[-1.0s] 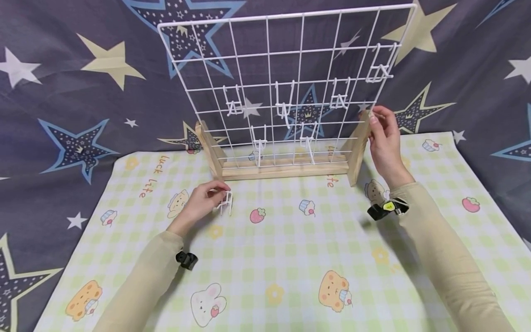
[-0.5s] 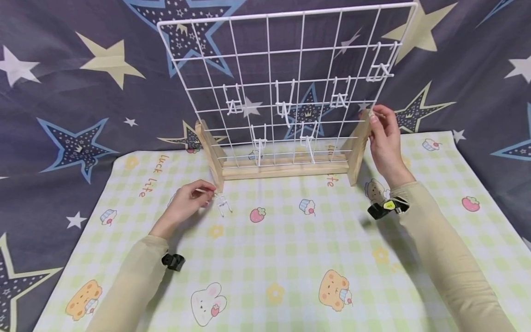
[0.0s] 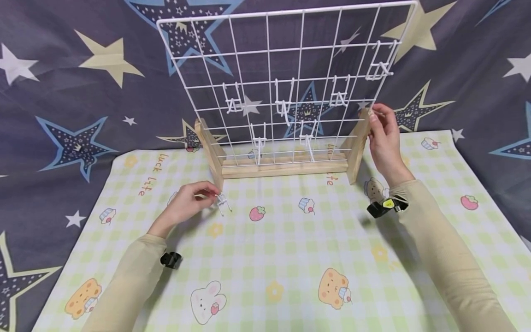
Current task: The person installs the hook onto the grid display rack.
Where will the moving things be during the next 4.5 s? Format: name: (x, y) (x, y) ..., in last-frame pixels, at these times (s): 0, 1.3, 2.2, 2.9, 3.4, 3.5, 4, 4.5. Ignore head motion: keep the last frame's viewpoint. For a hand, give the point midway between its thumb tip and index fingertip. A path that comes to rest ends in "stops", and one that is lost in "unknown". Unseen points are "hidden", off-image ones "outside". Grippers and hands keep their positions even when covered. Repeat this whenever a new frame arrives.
white wire hook: (222, 202) (228, 200) (223, 173) (216, 151) (209, 135) (208, 133) (200, 117) (194, 94)
left hand: (211, 195) (217, 194) (209, 174) (198, 156) (191, 143) (191, 141) (183, 125) (177, 101)

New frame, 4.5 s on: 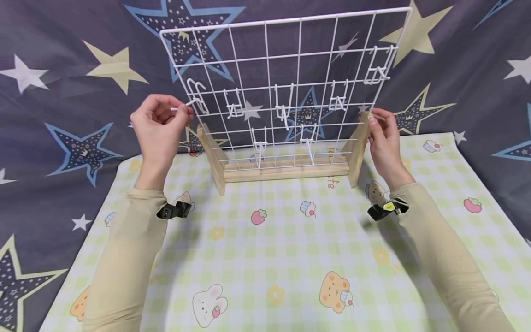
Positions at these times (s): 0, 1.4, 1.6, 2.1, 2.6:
white wire hook: (196, 100) (191, 80) stops
left hand: (179, 106) (180, 87) (182, 89) (177, 86) (183, 94)

